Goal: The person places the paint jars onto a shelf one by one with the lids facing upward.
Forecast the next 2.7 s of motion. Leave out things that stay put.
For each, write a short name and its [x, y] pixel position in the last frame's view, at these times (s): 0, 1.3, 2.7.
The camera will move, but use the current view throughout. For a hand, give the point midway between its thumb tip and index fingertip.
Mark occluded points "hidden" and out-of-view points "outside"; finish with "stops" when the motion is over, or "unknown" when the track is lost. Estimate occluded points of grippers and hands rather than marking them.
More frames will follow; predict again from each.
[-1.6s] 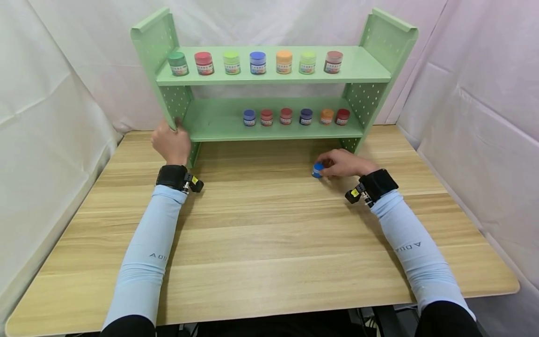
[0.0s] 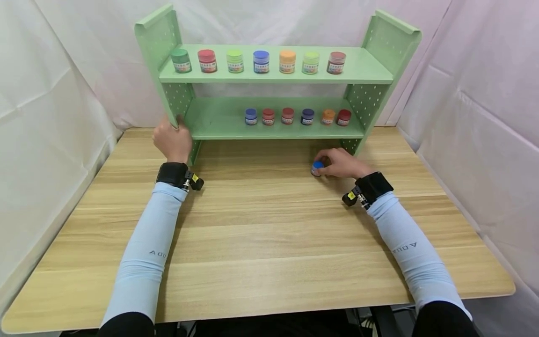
small paint jar with bright blue lid: [318, 168] [246, 133] [229, 117]
right hand: [316, 168] [242, 132] [226, 113]

